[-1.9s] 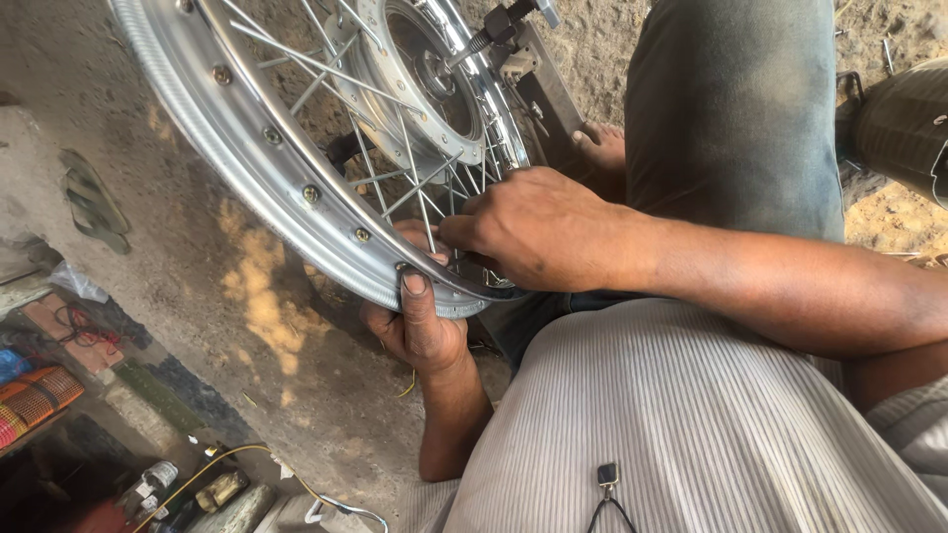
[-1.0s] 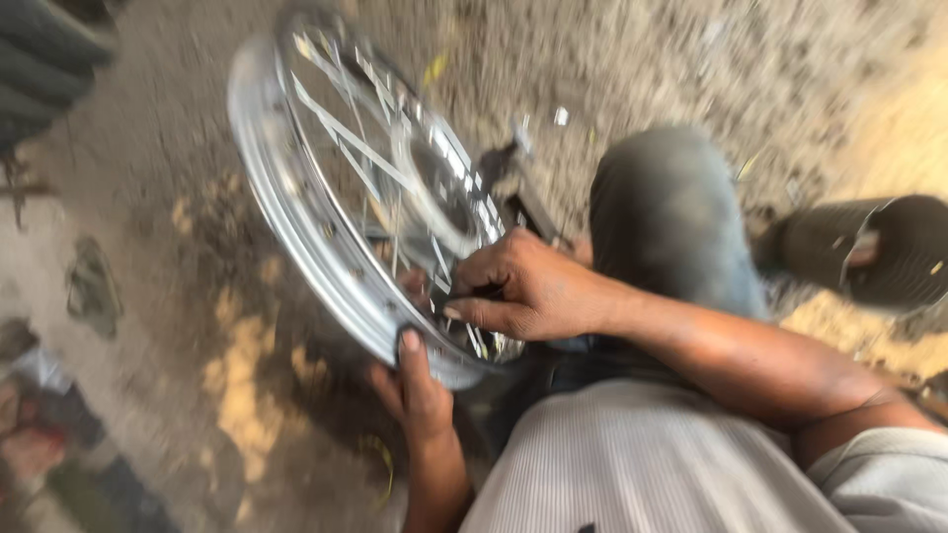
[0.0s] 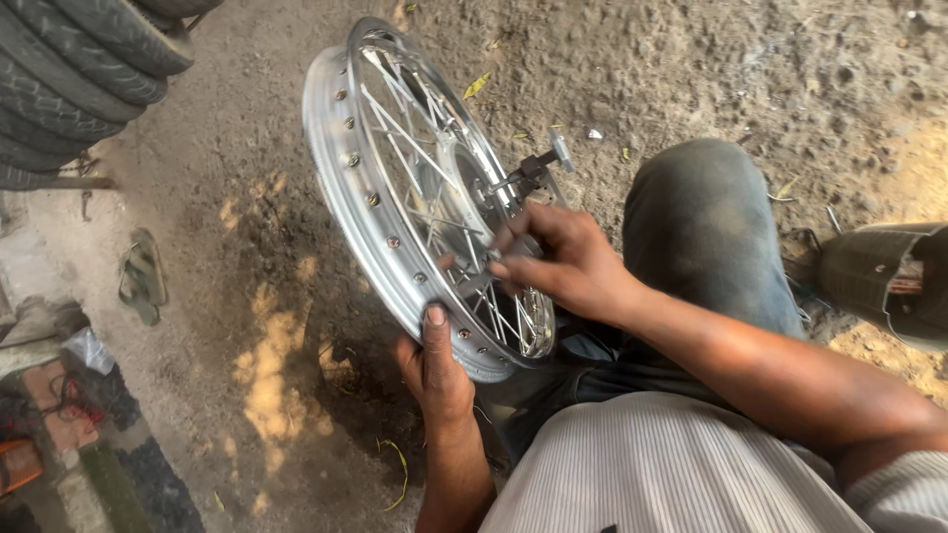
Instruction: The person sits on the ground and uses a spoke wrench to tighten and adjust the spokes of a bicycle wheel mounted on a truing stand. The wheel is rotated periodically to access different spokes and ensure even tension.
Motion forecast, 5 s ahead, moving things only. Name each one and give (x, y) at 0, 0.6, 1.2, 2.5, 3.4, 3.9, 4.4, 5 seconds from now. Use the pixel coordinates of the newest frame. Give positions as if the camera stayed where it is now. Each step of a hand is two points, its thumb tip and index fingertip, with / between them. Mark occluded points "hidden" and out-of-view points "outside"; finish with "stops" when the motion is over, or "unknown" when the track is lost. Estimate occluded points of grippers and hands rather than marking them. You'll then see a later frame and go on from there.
flat metal spoke wrench: (477, 281) (491, 294) (500, 294) (479, 289) (498, 272) (482, 293) (478, 281) (467, 279)
left hand: (432, 315)/(436, 269) (437, 315)/(444, 275) (448, 327)/(437, 280) (456, 325)/(432, 253) (462, 334)/(439, 261) (460, 327)/(444, 275) (469, 332)/(463, 282) (464, 332)/(458, 285)
right hand: (496, 267)/(498, 251) (508, 307)/(512, 297) (525, 280)/(547, 274) (492, 287)/(485, 280) (496, 257)/(488, 246) (493, 293)/(493, 278) (490, 278)/(492, 257) (480, 289)/(480, 272)

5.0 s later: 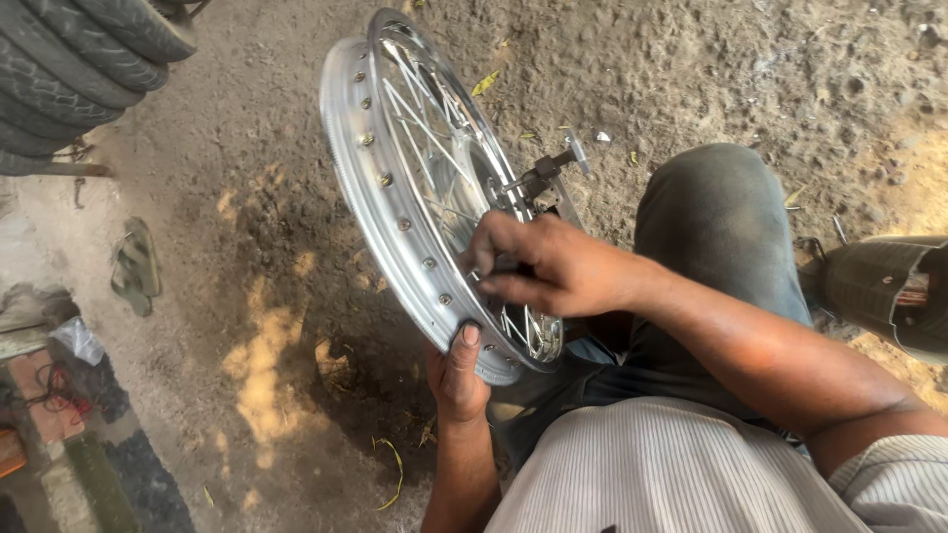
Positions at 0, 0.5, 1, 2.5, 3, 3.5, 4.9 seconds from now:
silver spoked wheel: (443, 197) (444, 202) (445, 197) (450, 206) (422, 193) (462, 198) (449, 190)
flat metal spoke wrench: (478, 275) (483, 280) (496, 271) (524, 341) (523, 321) (523, 298) (490, 308)
left hand: (468, 330)/(461, 283) (473, 334)/(467, 292) (473, 332)/(465, 288) (449, 309)/(436, 248) (455, 322)/(448, 299) (471, 323)/(462, 287) (459, 318)/(455, 300)
right hand: (492, 286)/(493, 268) (483, 259)/(489, 228) (491, 252)/(498, 236) (516, 349)/(545, 349) (532, 324)/(538, 305) (555, 312)/(545, 290) (502, 323)/(516, 320)

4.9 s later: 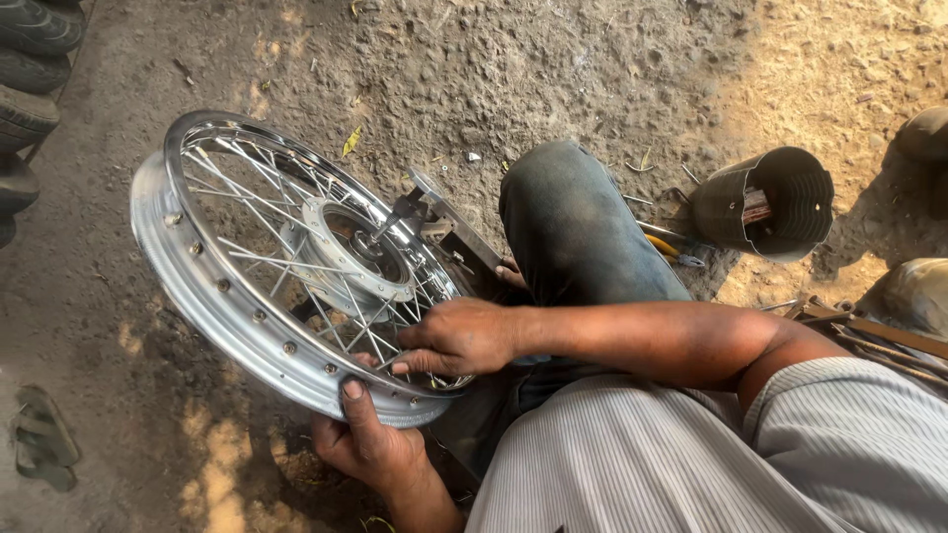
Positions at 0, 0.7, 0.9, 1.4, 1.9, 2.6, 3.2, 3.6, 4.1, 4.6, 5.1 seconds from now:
silver spoked wheel: (307, 266) (304, 262) (306, 263) (302, 266) (317, 274) (320, 283) stops
flat metal spoke wrench: (390, 363) (376, 349) (402, 345) (383, 316) (387, 352) (375, 363) (395, 368) (381, 353) (386, 345) (390, 337) (363, 350)
left hand: (350, 386)/(349, 367) (362, 389)/(366, 378) (357, 388)/(359, 374) (378, 405)/(341, 365) (372, 392)/(359, 351) (375, 400)/(360, 362) (372, 402)/(358, 369) (375, 399)/(364, 365) (374, 403)/(378, 384) (344, 388)/(329, 357) (365, 396)/(369, 362)
right hand: (401, 374)/(422, 364) (397, 369)/(377, 322) (416, 362)/(441, 324) (403, 319)/(397, 294) (401, 354)/(406, 329) (385, 374)/(384, 342) (419, 374)/(405, 359) (397, 361)/(398, 339) (439, 366)/(423, 364) (407, 347)/(411, 333) (371, 365)/(367, 357)

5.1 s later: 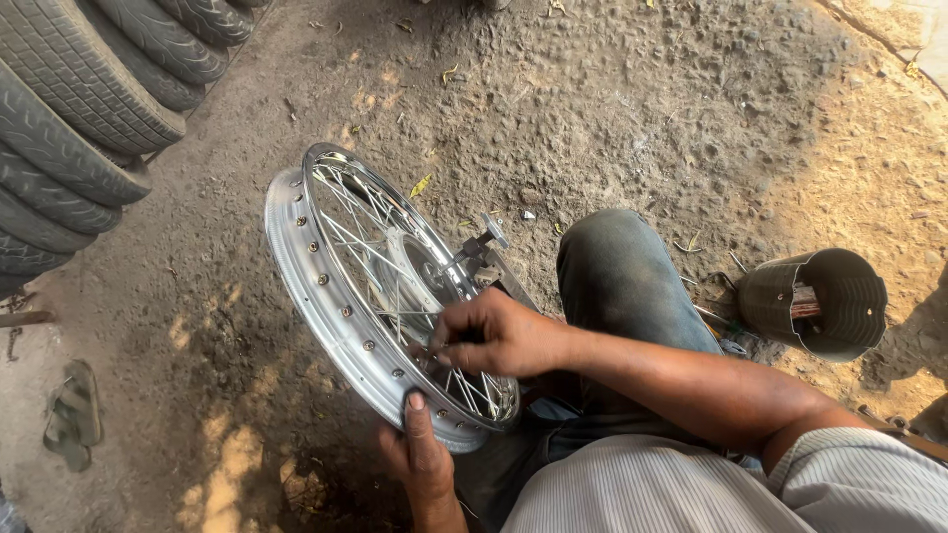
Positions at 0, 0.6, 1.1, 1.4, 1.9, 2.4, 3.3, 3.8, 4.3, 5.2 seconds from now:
flat metal spoke wrench: (430, 354) (456, 395) (415, 346) (465, 384) (439, 362) (455, 361) (444, 360) (460, 381) (427, 352) (454, 379)
left hand: (415, 403)/(419, 373) (392, 391)/(386, 353) (416, 405)/(426, 381) (413, 403)/(406, 368) (418, 402)/(395, 382) (417, 397)/(400, 338) (420, 409)/(414, 368) (411, 403)/(417, 366) (414, 405)/(427, 383) (413, 406)/(376, 353)
right hand: (436, 368)/(431, 361) (458, 401)/(480, 402) (403, 331)/(412, 336) (474, 383)/(496, 389) (465, 360)/(468, 365) (464, 372)/(474, 363) (435, 326)/(462, 336) (484, 377)/(514, 387) (390, 322)/(421, 321) (471, 392)/(463, 377)

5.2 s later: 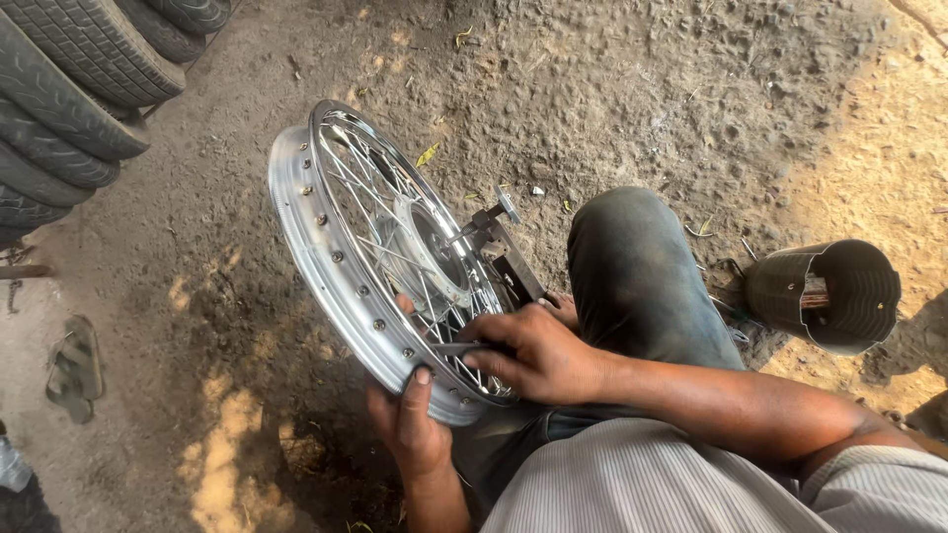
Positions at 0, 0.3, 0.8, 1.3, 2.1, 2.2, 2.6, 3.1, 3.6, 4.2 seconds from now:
flat metal spoke wrench: (462, 348) (460, 330) (453, 332) (458, 344) (445, 332) (449, 339) (466, 353) (453, 345) (477, 368) (456, 356)
left hand: (421, 372)/(384, 317) (429, 377)/(419, 361) (421, 376)/(417, 359) (418, 379)/(415, 367) (420, 380)/(415, 365) (419, 377)/(416, 366) (421, 375)/(418, 360) (431, 383)/(434, 356) (425, 385)/(433, 368) (418, 378)/(430, 356)
right hand: (480, 362)/(472, 347) (493, 340)/(484, 328) (458, 347)/(442, 330) (475, 349)/(493, 324) (461, 326)/(453, 301) (472, 332)/(467, 305) (468, 372)/(463, 353) (467, 350)/(477, 341) (492, 377)/(487, 357) (479, 368)/(481, 351)

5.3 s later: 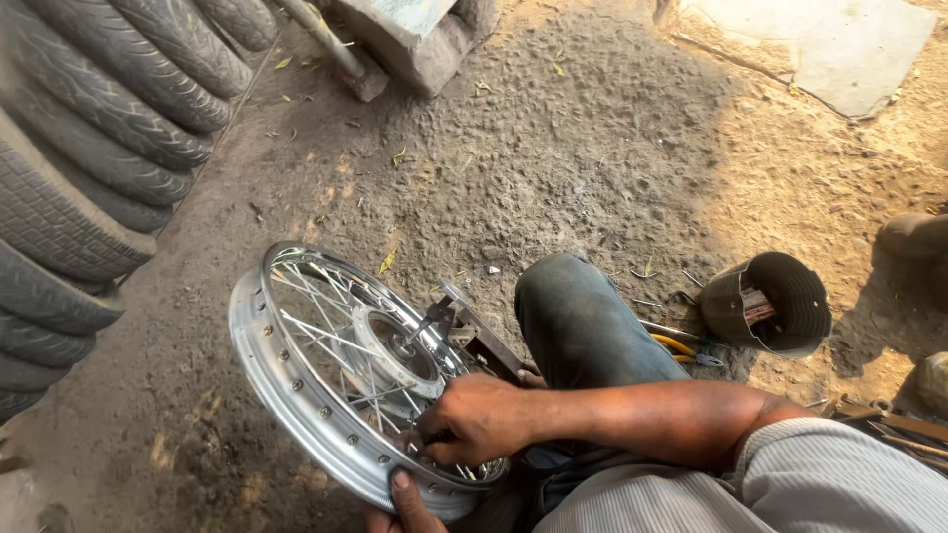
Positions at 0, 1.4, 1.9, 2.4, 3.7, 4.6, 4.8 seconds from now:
silver spoked wheel: (372, 378) (368, 389) (362, 385) (357, 394) (354, 400) (359, 396) (364, 398)
flat metal spoke wrench: (419, 449) (409, 414) (426, 454) (431, 442) (418, 469) (428, 468) (421, 463)
left hand: (400, 474)/(389, 449) (395, 477)/(411, 456) (381, 472)/(372, 442) (379, 475)/(373, 429) (358, 468)/(380, 440) (364, 470)/(364, 428) (371, 474)/(354, 426)
right hand: (439, 451)/(441, 438) (396, 425)/(413, 422) (422, 466)/(437, 470) (444, 453)/(443, 441) (447, 475)/(478, 463) (443, 457)/(471, 458) (446, 468)/(454, 462)

